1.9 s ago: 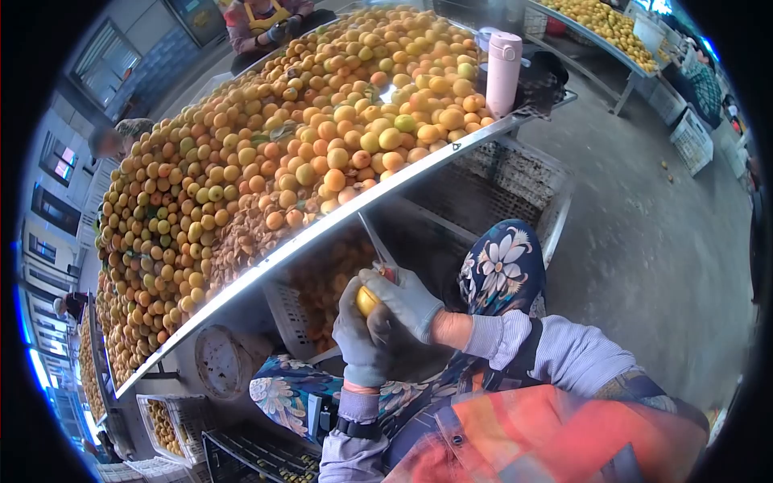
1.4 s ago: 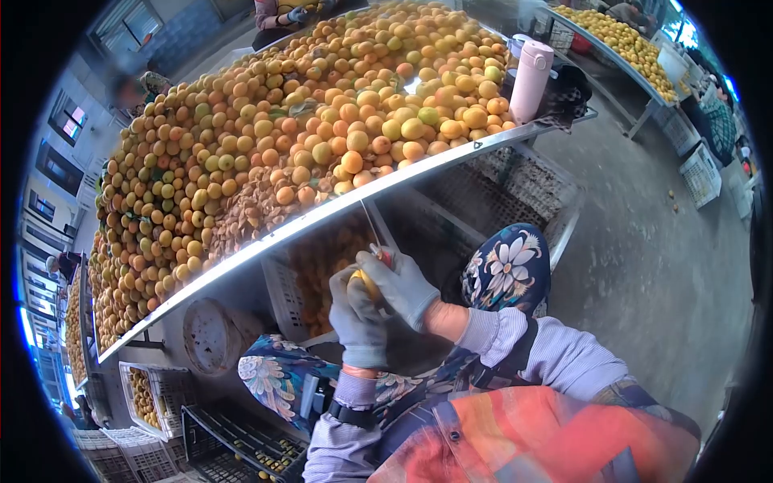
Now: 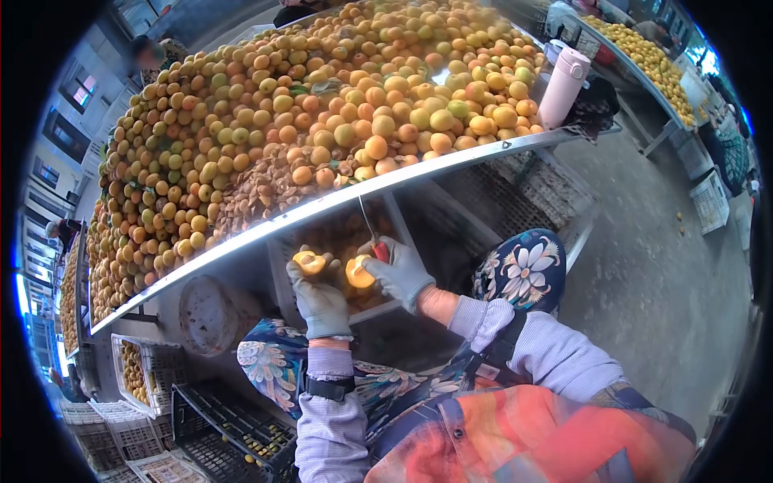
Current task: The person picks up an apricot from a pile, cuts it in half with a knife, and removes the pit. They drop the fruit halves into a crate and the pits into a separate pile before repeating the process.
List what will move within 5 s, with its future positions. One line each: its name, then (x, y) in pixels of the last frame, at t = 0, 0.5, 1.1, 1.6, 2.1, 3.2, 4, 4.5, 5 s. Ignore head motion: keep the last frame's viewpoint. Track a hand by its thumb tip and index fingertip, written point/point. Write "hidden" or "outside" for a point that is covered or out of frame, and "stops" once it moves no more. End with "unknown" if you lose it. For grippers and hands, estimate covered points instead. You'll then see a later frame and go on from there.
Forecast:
red-handled curved knife: (378, 246) (407, 198) (425, 231) (449, 223) (469, 179) (480, 156) (509, 151) (563, 138) (548, 139)
yellow apricot: (310, 262) (364, 298) (408, 313) (413, 306) (392, 279) (267, 140) hidden hidden hidden
left hand: (288, 264)/(307, 250) (376, 303)/(372, 281) (390, 297)/(403, 293) (395, 284)/(418, 297) (391, 274)/(402, 264) (286, 136)/(281, 136) (410, 147)/(404, 122) (508, 99)/(504, 69) (519, 97)/(516, 82)
right hand: (364, 262)/(362, 257) (376, 206)/(358, 212) (391, 241)/(378, 245) (419, 218)/(410, 225) (441, 171)/(431, 175) (458, 153)/(448, 161) (494, 141)/(477, 144) (550, 127)/(547, 139) (534, 133)/(516, 123)

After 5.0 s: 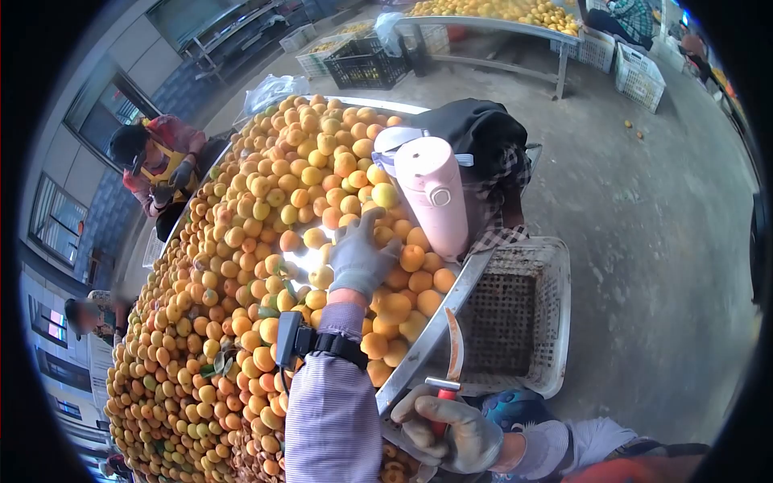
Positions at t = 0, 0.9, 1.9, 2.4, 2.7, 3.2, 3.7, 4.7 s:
red-handled curved knife: (447, 392) (438, 405) (438, 406) (436, 410) (429, 407) outside outside outside
orange apricot: hidden hidden hidden hidden (314, 307) outside outside outside
left hand: (396, 243)/(381, 218) (367, 322)/(348, 304) (360, 297)/(342, 271) (362, 287)/(343, 263) (334, 323)/(307, 295) outside outside outside
right hand: (423, 402)/(393, 415) (414, 411)/(385, 426) (411, 419)/(393, 432) (407, 419)/(388, 432) (401, 419)/(385, 427) outside outside outside

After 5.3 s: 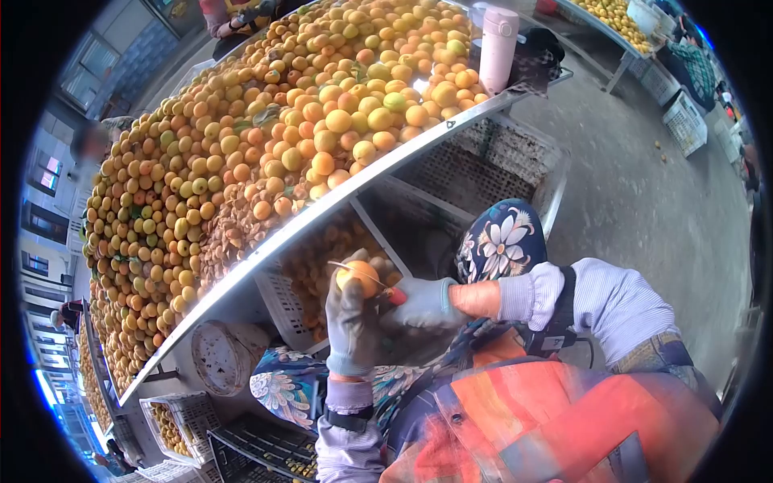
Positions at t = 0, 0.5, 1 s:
red-handled curved knife: (394, 295) (403, 281) (404, 288)
orange apricot: (358, 279) (369, 264) (383, 268)
left hand: (352, 278)/(365, 255) (371, 278)/(354, 247) (381, 272)/(381, 249)
right hand: (386, 323)/(389, 322) (395, 307)/(398, 308) (398, 300)/(396, 302)

